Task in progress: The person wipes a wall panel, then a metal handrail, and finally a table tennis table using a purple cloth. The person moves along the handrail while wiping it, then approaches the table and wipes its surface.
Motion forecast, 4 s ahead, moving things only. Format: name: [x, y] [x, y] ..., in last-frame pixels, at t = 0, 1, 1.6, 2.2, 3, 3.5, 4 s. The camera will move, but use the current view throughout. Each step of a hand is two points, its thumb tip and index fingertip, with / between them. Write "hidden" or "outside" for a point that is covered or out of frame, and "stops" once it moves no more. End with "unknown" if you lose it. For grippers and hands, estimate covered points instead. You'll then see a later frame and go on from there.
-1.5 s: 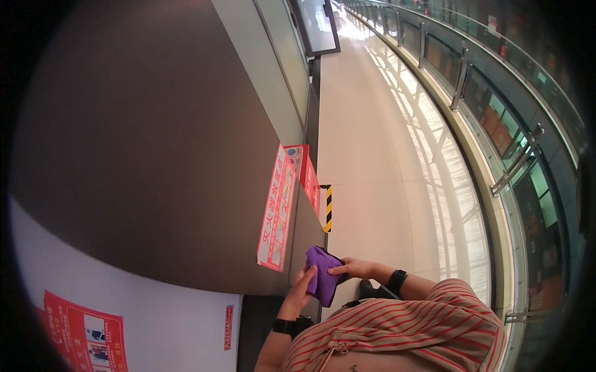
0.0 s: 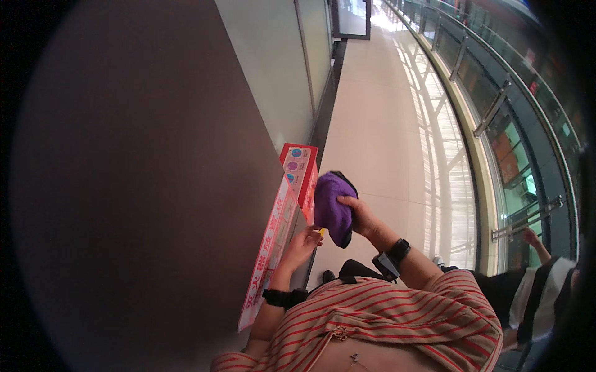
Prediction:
purple and black cloth: [335, 207] [244, 154] [229, 153] [230, 160] [257, 176] [285, 193] [257, 193]
left hand: [318, 234]/[321, 229] [255, 136]/[250, 124] [263, 147]/[253, 144] [275, 148]/[264, 147] [264, 144]/[261, 138] [261, 139]/[257, 137] [264, 147]/[260, 144]
right hand: [338, 197]/[328, 197] [244, 152]/[236, 163] [225, 148]/[215, 159] [228, 160]/[227, 171] [251, 173]/[248, 189] [278, 188]/[284, 201] [255, 189]/[260, 202]

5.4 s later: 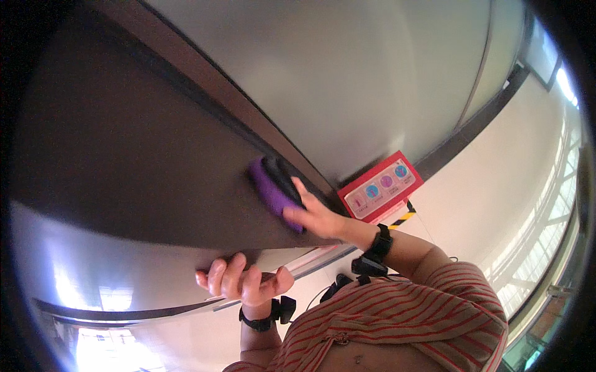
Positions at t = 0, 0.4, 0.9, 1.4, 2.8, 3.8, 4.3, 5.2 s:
purple and black cloth: [276, 189] [226, 145] [198, 96] hidden [55, 244] [198, 239] [383, 93] [167, 59]
left hand: [286, 272]/[249, 263] [290, 257]/[273, 249] [297, 252]/[284, 239] [266, 254]/[257, 242] [245, 324]/[241, 323] [240, 309]/[237, 308] [244, 262]/[239, 255] [244, 235]/[240, 224]
right hand: [286, 215]/[287, 181] [245, 189]/[235, 144] [193, 122]/[198, 99] unknown

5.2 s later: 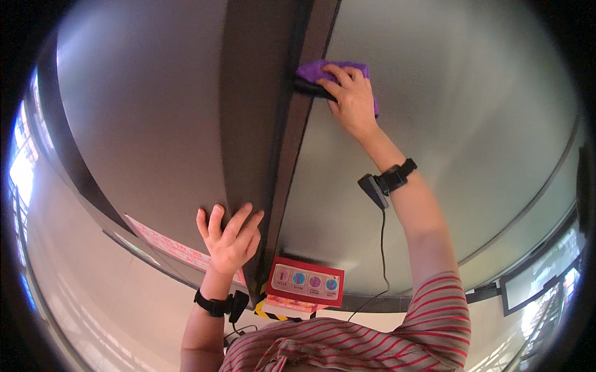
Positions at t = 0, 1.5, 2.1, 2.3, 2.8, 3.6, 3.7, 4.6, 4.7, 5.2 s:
purple and black cloth: [335, 82] [382, 81] [438, 40] [371, 15] outside [409, 43] [357, 51] [361, 88] [347, 93] [472, 163]
left hand: [249, 225]/[258, 216] [249, 228]/[255, 217] [241, 229]/[251, 222] [242, 228]/[251, 222] [233, 228]/[242, 222] [231, 229]/[241, 222] [229, 228]/[240, 221] [238, 229]/[243, 219] [237, 228]/[243, 219] [237, 229]/[248, 223]
right hand: [336, 94]/[324, 76] [374, 95]/[363, 71] [432, 52]/[431, 32] [381, 35]/[363, 15] [365, 3]/outside [398, 52]/[398, 32] [342, 62]/[334, 44] [349, 104]/[341, 83] [336, 109]/[324, 88] [462, 171]/[477, 157]

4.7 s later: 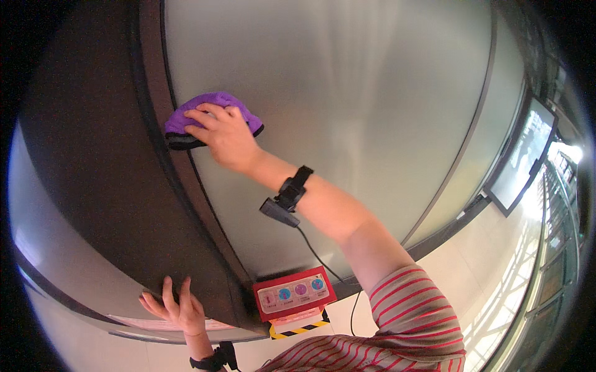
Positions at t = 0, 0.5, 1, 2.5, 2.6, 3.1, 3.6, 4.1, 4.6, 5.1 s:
purple and black cloth: [212, 119] [386, 111] [270, 231] [283, 219] [302, 207] [314, 175] [302, 184] [306, 234] [338, 212] [269, 264]
left hand: [184, 288]/[185, 278] [183, 290]/[190, 280] [182, 295]/[191, 284] [176, 298]/[182, 286] [175, 298]/[180, 286] [175, 298]/[181, 286] [176, 299]/[182, 287] [178, 303]/[182, 290] [177, 304]/[182, 290] [179, 307]/[183, 298]
right hand: [210, 139]/[188, 128] [379, 123]/[387, 102] [269, 242]/[255, 238] [288, 230]/[273, 225] [313, 218]/[299, 210] [303, 194]/[303, 180] [305, 201]/[296, 189] [300, 235]/[313, 231] [332, 212]/[343, 210] [266, 268]/[267, 265]

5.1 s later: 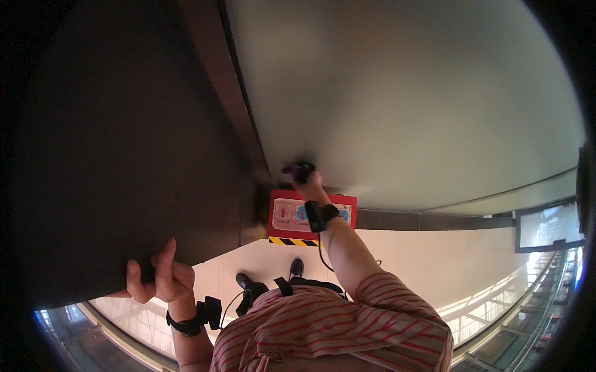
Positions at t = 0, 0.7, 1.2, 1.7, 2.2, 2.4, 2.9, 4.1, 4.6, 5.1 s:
purple and black cloth: [300, 171] [291, 222] [339, 212] [285, 233] [262, 232] [234, 201] [248, 251] [164, 190] [116, 104] hidden
left hand: [158, 255]/[165, 239] [157, 249]/[148, 262] [155, 260]/[143, 276] [153, 270]/[137, 288] [161, 251]/[150, 266] [162, 253]/[149, 268] [163, 247]/[157, 262] [181, 265]/[150, 256] [177, 235]/[152, 248] [185, 224]/[175, 219]
right hand: [295, 175]/[298, 171] [296, 230]/[293, 223] [335, 215]/[342, 201] [293, 241]/[286, 235] [263, 231]/[266, 216] [238, 217]/[237, 195] [245, 256]/[245, 244] [198, 208]/[179, 197] [142, 142]/[115, 109] unknown

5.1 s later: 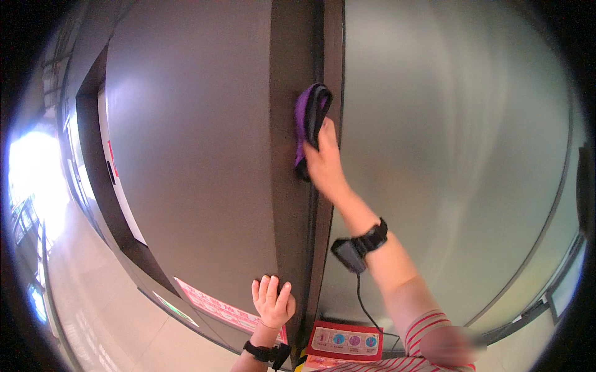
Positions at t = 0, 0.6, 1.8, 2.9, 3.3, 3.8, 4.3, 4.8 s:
purple and black cloth: [312, 126] outside [160, 25] [177, 203] [227, 148] [298, 249] [220, 321] [211, 300]
left hand: [285, 292]/[288, 282] [298, 299]/[306, 283] [212, 323]/[216, 315] [205, 337]/[210, 332] [215, 338]/[220, 333] [204, 339]/[208, 334] [215, 318]/[231, 319] [227, 313]/[210, 292]
right hand: [306, 145]/[311, 118] outside [164, 40]/[155, 26] [188, 223]/[173, 215] [238, 188]/[215, 162] [301, 278]/[280, 259] [216, 343]/[210, 325] [272, 241]/[260, 227]

